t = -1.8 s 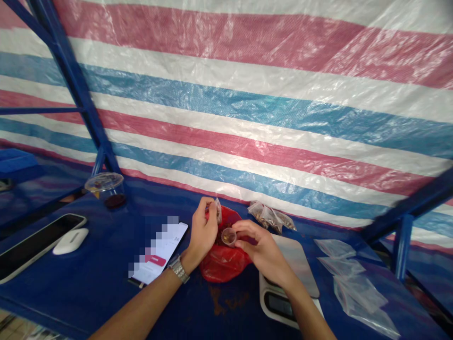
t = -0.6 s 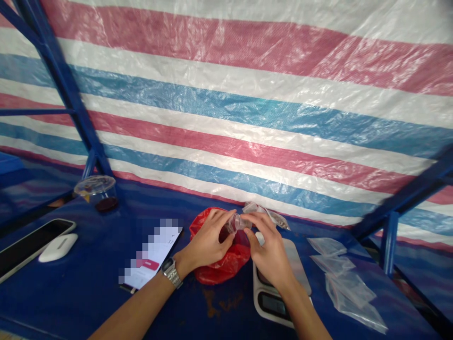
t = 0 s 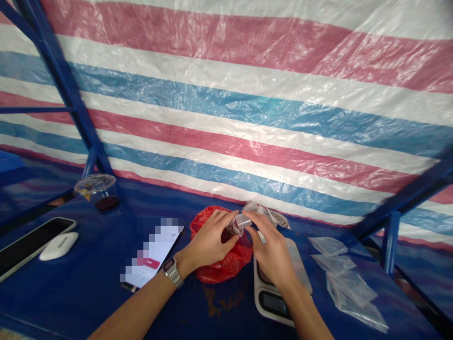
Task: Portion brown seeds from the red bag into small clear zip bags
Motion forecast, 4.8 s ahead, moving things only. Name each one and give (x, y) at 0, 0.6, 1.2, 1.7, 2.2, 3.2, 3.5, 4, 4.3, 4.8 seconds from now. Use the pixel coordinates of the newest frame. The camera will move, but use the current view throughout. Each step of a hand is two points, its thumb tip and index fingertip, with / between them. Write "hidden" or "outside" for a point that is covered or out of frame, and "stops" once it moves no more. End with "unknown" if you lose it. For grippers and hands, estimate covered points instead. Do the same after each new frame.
small clear measuring cup: (243, 221) hidden hidden (224, 238) stops
small clear zip bag of seeds: (233, 228) (232, 215) (285, 260) (284, 261) (284, 261) (283, 257) (266, 221) (246, 221) (239, 222) (235, 221)
left hand: (236, 236)/(242, 215) (234, 225)/(232, 201) (235, 229)/(239, 208) (230, 223)/(237, 213) (227, 222)/(236, 214) (208, 203)/(214, 203) (236, 220)/(240, 224) (247, 235)/(245, 235) (241, 235)/(242, 236) (243, 237)/(244, 232)
right hand: (251, 227)/(240, 214) (242, 226)/(240, 221) (277, 230)/(275, 237) (303, 213)/(294, 214) (289, 219)/(286, 224) (280, 237)/(280, 244) (274, 217)/(271, 221) (243, 210)/(237, 210) (238, 214)/(230, 218) (235, 215)/(226, 220)

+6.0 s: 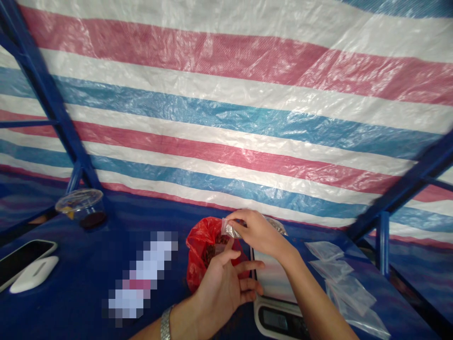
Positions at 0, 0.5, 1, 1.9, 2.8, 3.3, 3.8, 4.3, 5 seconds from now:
small clear zip bag of seeds: (231, 229) (230, 232) (235, 232) (295, 270) (297, 271) (298, 271) (297, 274) (297, 277) (291, 266)
left hand: (242, 251)/(244, 242) (242, 252)/(241, 238) (243, 254)/(240, 240) (261, 275)/(254, 242) (260, 274)/(267, 267) (257, 269)/(262, 265) (277, 257)/(272, 257) (276, 257)/(275, 259) (292, 248)/(292, 252)
right hand: (231, 222)/(221, 228) (231, 224)/(223, 233) (236, 226)/(227, 234) (289, 247)/(274, 241) (263, 247)/(261, 244) (284, 230)/(280, 222) (276, 241)/(268, 233) (282, 245)/(270, 244) (298, 243)/(291, 238)

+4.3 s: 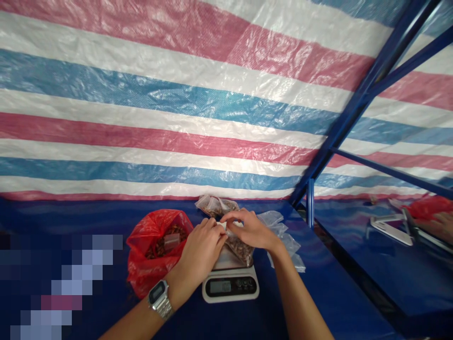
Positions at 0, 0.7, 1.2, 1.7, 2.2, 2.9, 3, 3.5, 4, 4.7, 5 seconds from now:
small clear zip bag of seeds: (239, 247) (230, 240) (231, 246) (231, 246) (231, 246) (208, 231) (205, 228) (205, 228) (205, 225) (204, 230) (215, 217)
left hand: (224, 234)/(225, 237) (228, 223)/(230, 227) (206, 212)/(210, 207) (190, 226)/(198, 223) (190, 228)/(197, 223) (200, 223)/(208, 226) (198, 222)/(205, 224) (190, 221)/(198, 219) (193, 223)/(199, 223) (198, 225)/(197, 235) (191, 220)/(195, 209)
right hand: (229, 223)/(219, 224) (236, 218)/(234, 215) (238, 210)/(233, 210) (232, 218)/(230, 222) (231, 222)/(228, 220) (212, 212)/(213, 205) (209, 215)/(210, 205) (211, 212)/(212, 206) (207, 215)/(211, 211) (201, 223)/(202, 214) (223, 205)/(226, 199)

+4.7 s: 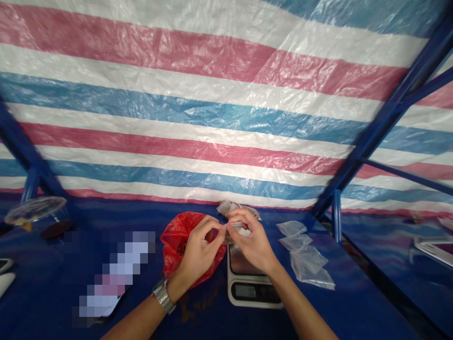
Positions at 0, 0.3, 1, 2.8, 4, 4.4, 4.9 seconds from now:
small clear measuring cup: hidden hidden hidden (193, 247) hidden hidden (214, 232)
small clear zip bag of seeds: (230, 233) (240, 221) hidden hidden hidden hidden hidden
small clear zip bag: hidden hidden hidden hidden (170, 234) (172, 237) (195, 228)
red plastic bag of seeds: (189, 246) (189, 246) (189, 246) (189, 246) (199, 250) stops
left hand: (226, 228)/(225, 237) (220, 223)/(223, 212) (211, 224)/(219, 218) unknown
right hand: (229, 225)/(229, 218) (249, 210)/(251, 205) (284, 224)/(282, 218) (204, 245)/(194, 247) (216, 242)/(203, 230) (211, 244)/(193, 224) (218, 235)/(213, 218)

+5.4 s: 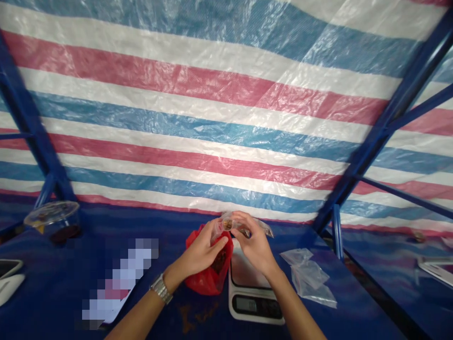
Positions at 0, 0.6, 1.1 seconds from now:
small clear measuring cup: (228, 224) (222, 224) (219, 247)
right hand: (233, 229)/(232, 215) (230, 234)/(221, 225) (227, 250)/(212, 250)

